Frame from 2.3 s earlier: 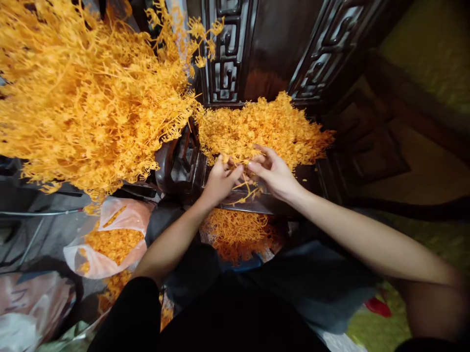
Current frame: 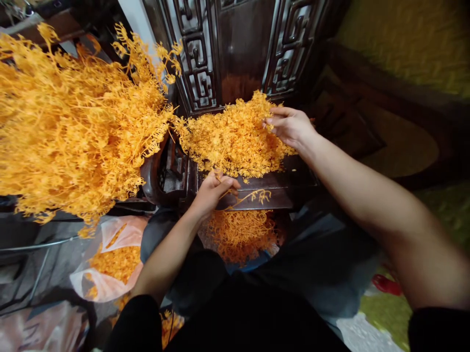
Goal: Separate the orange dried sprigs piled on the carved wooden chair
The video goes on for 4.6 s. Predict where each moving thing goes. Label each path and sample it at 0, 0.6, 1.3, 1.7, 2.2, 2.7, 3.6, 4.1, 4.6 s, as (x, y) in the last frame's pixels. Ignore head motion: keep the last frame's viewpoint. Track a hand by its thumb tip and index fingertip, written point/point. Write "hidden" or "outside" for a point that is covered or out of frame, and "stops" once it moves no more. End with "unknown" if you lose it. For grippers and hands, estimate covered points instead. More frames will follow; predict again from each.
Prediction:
orange branched dried sprig: (244, 196) (248, 165) (252, 193) (263, 209) (245, 169) (230, 175) (240, 178) (239, 188) (251, 185)
left hand: (235, 177)/(222, 180) (255, 155)/(235, 159) (254, 190)/(230, 183) (257, 205)/(232, 194) (249, 210)/(228, 194) (237, 209)/(215, 197) (246, 183)/(241, 184) (239, 202)/(240, 209) (249, 213)/(247, 220)
right hand: (266, 123)/(271, 111) (249, 151)/(254, 143) (270, 111)/(272, 111) (233, 173)/(229, 144) (254, 148)/(248, 139) (237, 169)/(250, 171) (251, 177)/(246, 168) (282, 130)/(287, 125) (244, 153)/(242, 156)

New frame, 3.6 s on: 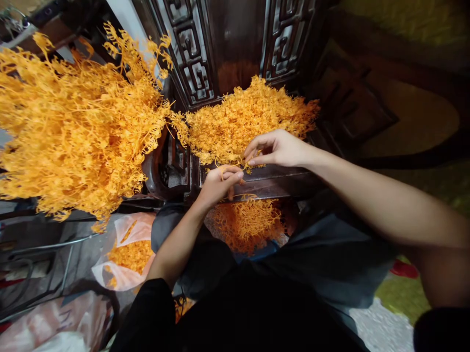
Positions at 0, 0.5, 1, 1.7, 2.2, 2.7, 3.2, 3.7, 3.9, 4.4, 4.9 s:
orange branched dried sprig: (239, 168) (240, 179) (250, 174) (253, 193) (263, 195) (254, 184) (247, 181) (243, 180) (239, 171) (240, 185) (239, 180)
left hand: (245, 173)/(241, 175) (240, 192)/(242, 200) (251, 202)/(249, 210) (250, 232)/(244, 231) (254, 219)/(252, 205) (247, 180)/(245, 186) (246, 176)/(238, 188) (243, 172)/(234, 184) (236, 166)/(234, 177) (226, 157)/(224, 162) (220, 151)/(215, 159)
right hand: (249, 166)/(245, 158) (277, 115)/(282, 109) (241, 143)/(240, 146) (252, 137)/(252, 121) (258, 198)/(243, 188) (253, 176)/(249, 172) (255, 150)/(258, 148) (262, 117)/(269, 132) (252, 134)/(254, 138) (242, 127)/(242, 142) unknown

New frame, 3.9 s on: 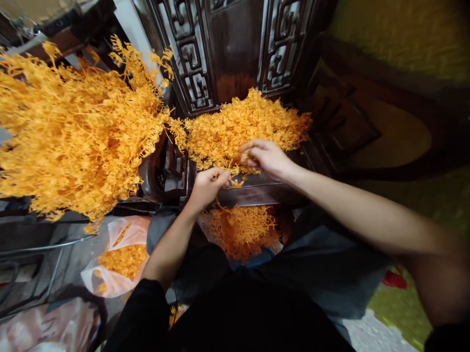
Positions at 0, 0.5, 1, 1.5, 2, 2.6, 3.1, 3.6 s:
orange branched dried sprig: (234, 177) (234, 190) (233, 185) (229, 176) (224, 196) (237, 175) (218, 193) (212, 197)
left hand: (231, 172)/(228, 183) (221, 163)/(219, 168) (215, 157)/(211, 164) (225, 162)/(218, 170) (211, 152)/(208, 163) (240, 180)/(230, 185) (231, 175)/(223, 183) (219, 168)/(214, 178)
right hand: (246, 142)/(248, 146) (237, 136)/(237, 149) unknown

